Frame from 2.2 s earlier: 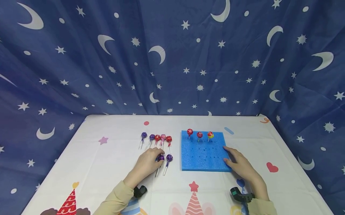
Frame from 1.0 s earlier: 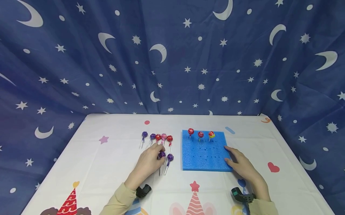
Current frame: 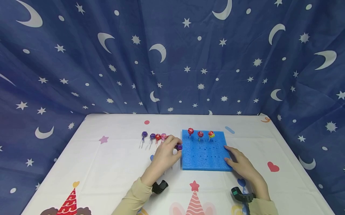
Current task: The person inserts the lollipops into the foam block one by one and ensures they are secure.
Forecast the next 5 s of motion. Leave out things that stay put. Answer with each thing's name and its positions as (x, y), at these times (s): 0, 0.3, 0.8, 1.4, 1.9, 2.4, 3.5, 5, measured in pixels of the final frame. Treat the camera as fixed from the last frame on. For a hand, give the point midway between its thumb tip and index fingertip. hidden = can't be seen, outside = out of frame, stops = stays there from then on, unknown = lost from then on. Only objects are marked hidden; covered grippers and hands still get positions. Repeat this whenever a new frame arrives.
purple lollipop: (178, 148) (187, 146) (200, 142) (211, 141) (216, 141) (218, 141) stops
left hand: (181, 147) (189, 145) (202, 143) (213, 140) (218, 141) stops

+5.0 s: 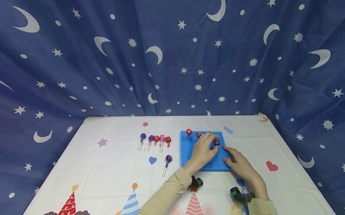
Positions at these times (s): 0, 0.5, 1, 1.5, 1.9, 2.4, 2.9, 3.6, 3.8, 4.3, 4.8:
purple lollipop: (216, 143) (216, 143) (216, 143) (212, 141) (209, 141) stops
left hand: (218, 142) (218, 141) (218, 143) (214, 140) (211, 140) (210, 140) (211, 142) (206, 142) (203, 143) (191, 148) (175, 153)

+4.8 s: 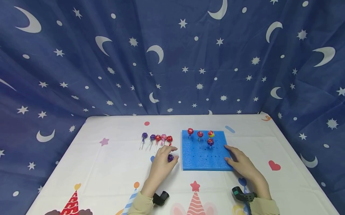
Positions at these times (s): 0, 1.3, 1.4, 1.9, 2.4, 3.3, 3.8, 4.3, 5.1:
purple lollipop: (170, 158) (170, 159) (170, 158) (171, 156) (178, 152) (196, 140) (199, 139) (200, 140) (201, 142)
left hand: (177, 153) (171, 158) (171, 157) (173, 156) (180, 151) (198, 140) (201, 138) (201, 140) (202, 142)

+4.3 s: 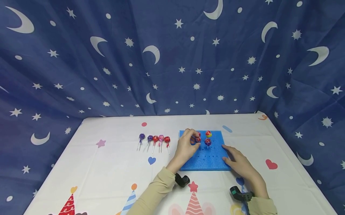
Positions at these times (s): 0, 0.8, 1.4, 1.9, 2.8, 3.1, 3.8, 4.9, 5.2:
left hand: (199, 140) (200, 142) (200, 143) (196, 143) (178, 141) (173, 138) (148, 132) (139, 136) (140, 134)

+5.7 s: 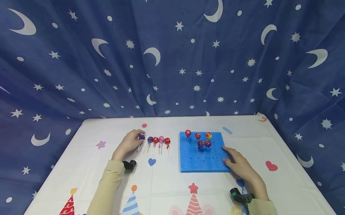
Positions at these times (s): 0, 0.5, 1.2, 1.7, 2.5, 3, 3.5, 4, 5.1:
purple lollipop: (142, 138) (140, 139) (136, 142) (138, 148) (154, 149) (164, 146) (176, 142) (186, 142) (191, 141)
left hand: (144, 136) (141, 138) (137, 142) (139, 148) (155, 149) (165, 146) (177, 142) (188, 142) (192, 141)

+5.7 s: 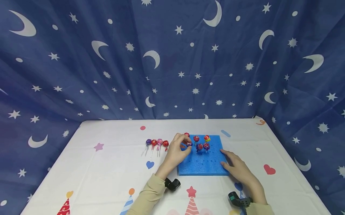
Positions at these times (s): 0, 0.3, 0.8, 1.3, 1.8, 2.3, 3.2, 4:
left hand: (190, 145) (191, 145) (191, 147) (191, 147) (189, 145) (180, 139) (153, 130) (147, 136)

